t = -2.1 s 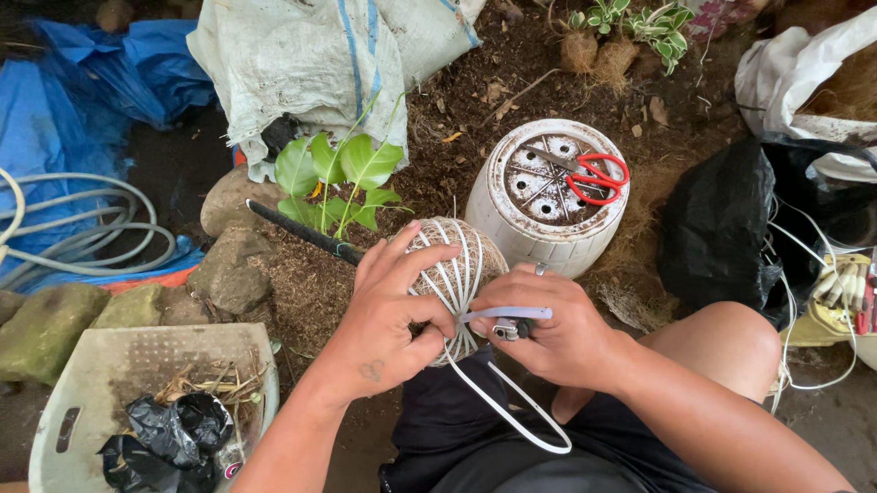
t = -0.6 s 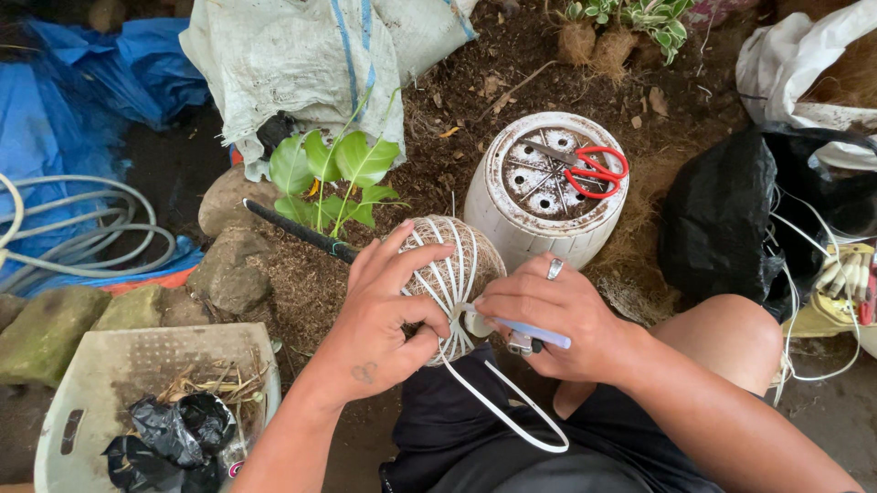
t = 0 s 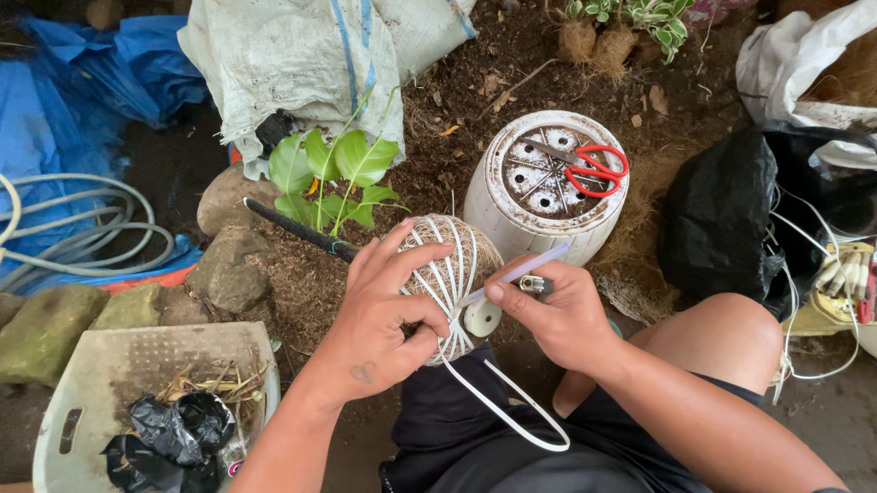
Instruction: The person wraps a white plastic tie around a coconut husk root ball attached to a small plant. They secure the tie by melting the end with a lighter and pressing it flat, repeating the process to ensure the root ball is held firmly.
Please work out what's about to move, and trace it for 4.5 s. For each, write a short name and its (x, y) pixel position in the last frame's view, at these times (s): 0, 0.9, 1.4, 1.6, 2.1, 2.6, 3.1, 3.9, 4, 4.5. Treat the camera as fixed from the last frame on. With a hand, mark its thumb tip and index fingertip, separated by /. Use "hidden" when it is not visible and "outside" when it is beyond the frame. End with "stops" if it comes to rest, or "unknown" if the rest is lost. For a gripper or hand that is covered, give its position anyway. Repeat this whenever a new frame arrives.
white plastic tie: (525, 433) (524, 434) (528, 430) (511, 430) (463, 397) (463, 396) (478, 404) (516, 292) (517, 287) (528, 287)
green lighter: (534, 285) (518, 344) (559, 296) (636, 160) (605, 179) (586, 190) (580, 200) (591, 212) stops
translucent glue stick: (521, 271) (522, 332) (578, 312) (637, 131) (595, 179) (565, 212) stops
left hand: (436, 332)/(435, 335) (433, 336)/(434, 337) (430, 334)/(434, 336) (422, 333)/(428, 331) (414, 331)/(418, 330) (416, 334)/(422, 332) (419, 334)/(423, 334) (431, 343)/(455, 295) (430, 344)/(456, 287) (458, 347)/(457, 293)
right hand: (494, 292)/(489, 288) (502, 325)/(491, 298) (569, 276)/(549, 252) (612, 182)/(625, 174) (569, 231)/(579, 222) (578, 205)/(589, 199) (584, 202)/(592, 200) (500, 310)/(509, 303) (502, 307)/(511, 299) (509, 303)/(531, 298)

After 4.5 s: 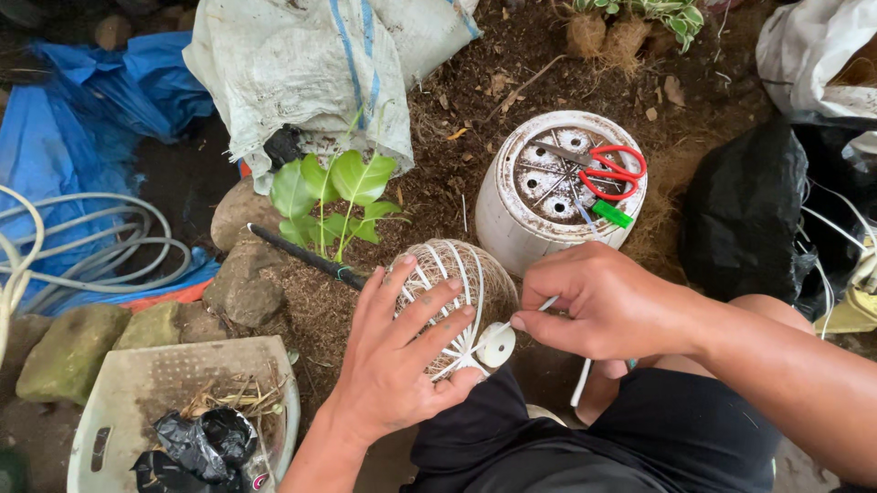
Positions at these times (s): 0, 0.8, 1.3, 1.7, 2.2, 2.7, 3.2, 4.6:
coconut husk root ball with plant: (455, 304) (457, 306) (457, 306) (458, 306) (455, 305) (426, 326) (422, 315) (437, 315)
white plastic tie: (541, 308) (511, 301) (505, 295) (504, 291) (493, 290) (481, 308) (477, 311) (506, 317)
left hand: (471, 368)/(468, 314) (474, 371)/(475, 316) (473, 371)/(472, 318) (473, 373)/(471, 321) (468, 370)/(464, 311) (307, 323)/(347, 283) (327, 284)/(358, 256) (475, 372)/(419, 287)
right hand: (522, 325)/(545, 319) (519, 302)/(542, 296) (513, 293)/(531, 286) (512, 287)/(530, 279) (501, 280)/(514, 274) (484, 294)/(500, 286) (486, 303)/(499, 302) (528, 314)/(545, 313)

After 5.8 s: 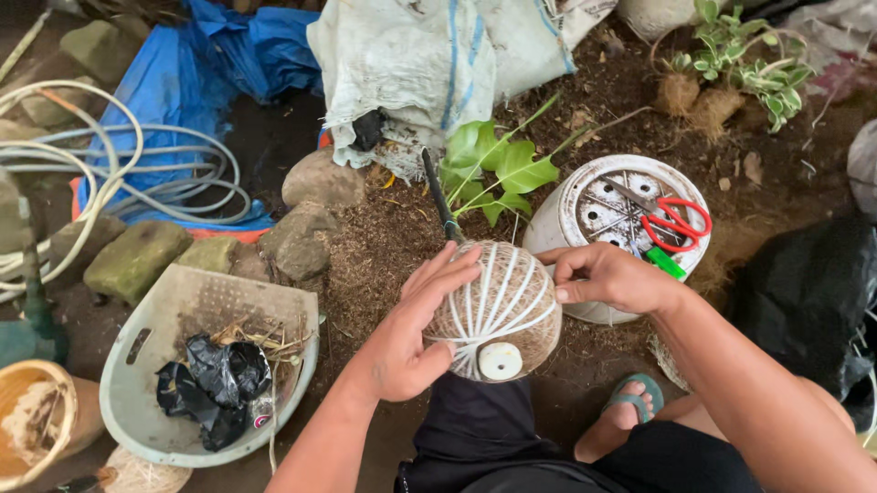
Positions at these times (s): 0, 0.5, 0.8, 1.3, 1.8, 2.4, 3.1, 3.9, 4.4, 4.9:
left hand: (447, 351)/(477, 268) (446, 340)/(473, 259) (447, 337)/(470, 257) (443, 345)/(471, 256) (461, 342)/(480, 260) (459, 342)/(484, 267) (448, 323)/(458, 317) (454, 345)/(464, 305) (444, 343)/(465, 304) (450, 337)/(467, 306)

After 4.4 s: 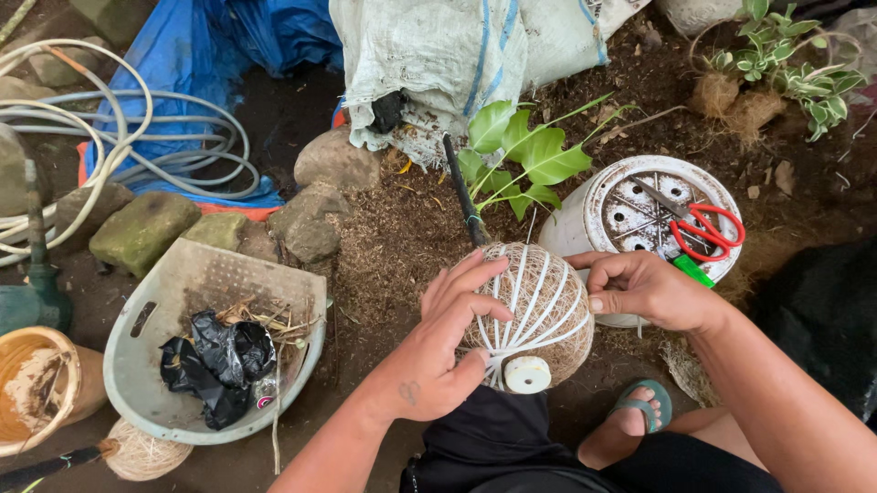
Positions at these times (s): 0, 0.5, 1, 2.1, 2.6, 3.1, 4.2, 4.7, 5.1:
coconut husk root ball with plant: (526, 315) (524, 314) (526, 312) (525, 314) (513, 319) (530, 327) (518, 343) (477, 411) (462, 423)
white plastic tie: (577, 329) (576, 326) (578, 325) (572, 328) (544, 326) (549, 328) (546, 359) (502, 409) (512, 457)
left hand: (480, 356)/(506, 317) (487, 350)/(507, 320) (486, 345)/(511, 325) (496, 352)/(521, 294) (539, 344)/(532, 276) (530, 360)/(527, 294) (435, 433)/(444, 332) (416, 458)/(407, 389) outside/(379, 452)
right hand: (591, 303)/(596, 303) (589, 302)/(595, 302) (591, 302)/(595, 302) (589, 304)/(594, 304) (560, 315)/(573, 313) (593, 300)/(601, 304) (569, 327)/(576, 327) (523, 366)/(531, 362) (535, 414)/(549, 406)

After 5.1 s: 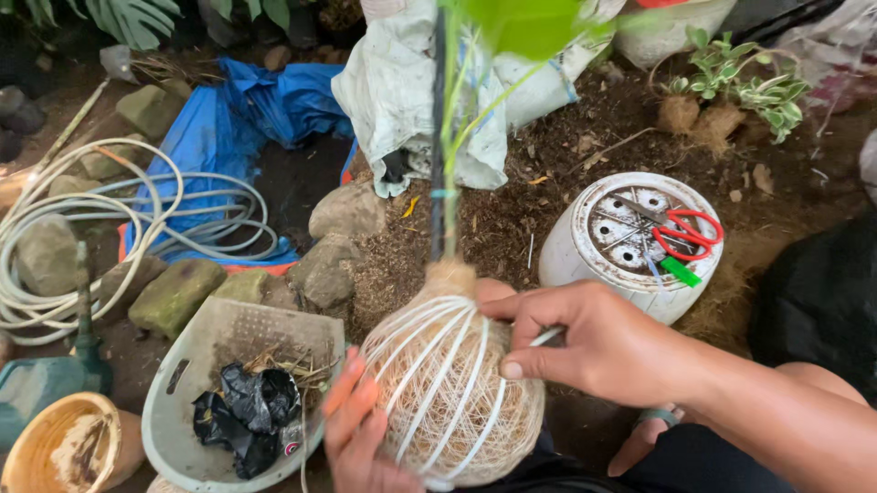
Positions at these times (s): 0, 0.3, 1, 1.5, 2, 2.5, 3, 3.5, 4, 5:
coconut husk root ball with plant: (449, 383) (505, 338) (470, 331) (474, 347) (473, 350) (476, 347) (476, 339) (494, 329) (483, 337) (478, 334)
white plastic tie: (495, 408) (520, 367) (491, 351) (491, 365) (494, 367) (488, 367) (469, 350) (486, 332) (474, 322) (475, 313)
left hand: (417, 473)/(380, 414) (442, 396)/(435, 320) (527, 387)/(469, 313) (502, 410)/(439, 332) (504, 410)/(431, 326) (498, 419)/(427, 338) (446, 397)/(407, 310) (488, 349)/(461, 285) (476, 323)/(451, 272) (474, 324)/(482, 303)
right hand: (510, 368)/(523, 361) (541, 344)/(555, 333) (507, 353)/(518, 340) (529, 338)/(534, 339) (539, 358)/(549, 354) (524, 331)/(530, 330) (514, 312)/(518, 315) (523, 310)/(530, 305) (495, 317)/(509, 314) (494, 311)/(497, 306)

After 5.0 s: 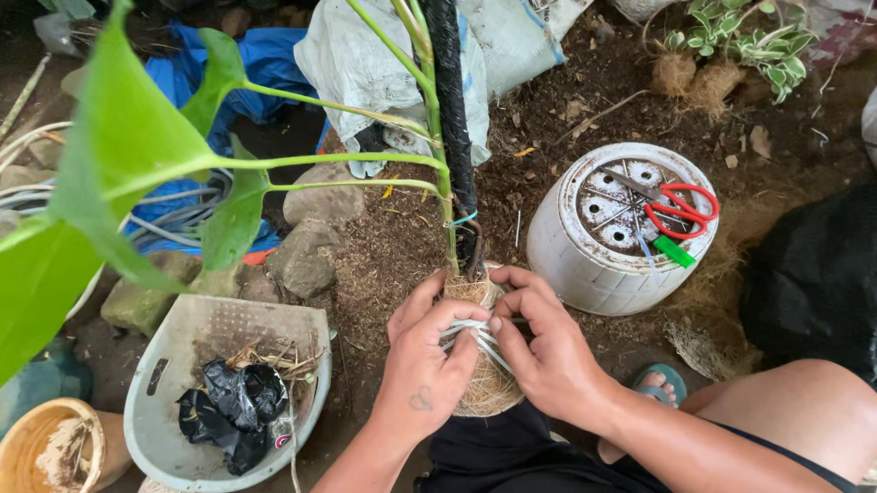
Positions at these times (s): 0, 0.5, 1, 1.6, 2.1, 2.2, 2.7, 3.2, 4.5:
white plastic tie: (473, 326) (482, 329) (476, 326) (474, 334) (473, 341) (471, 338) (469, 336) (457, 350) (460, 341)
green lighter: (674, 252) (674, 252) (674, 252) (674, 252) (674, 252) (674, 252) (674, 252) (674, 252) (708, 301)
left hand: (472, 338)/(480, 315) (477, 336)/(479, 318) (479, 333)/(473, 322) (484, 352)/(471, 340) (463, 349)/(450, 328) (462, 348)/(450, 326) (464, 349)/(468, 330) (453, 353)/(459, 338) (463, 341)/(465, 334)
right hand: (493, 324)/(497, 318) (505, 324)/(506, 321) (495, 331)/(497, 324) (514, 327)/(513, 321) (497, 328)/(502, 325) (494, 331)/(500, 327) (485, 338)/(491, 336) (531, 335)/(542, 316) (708, 288)/(721, 281)

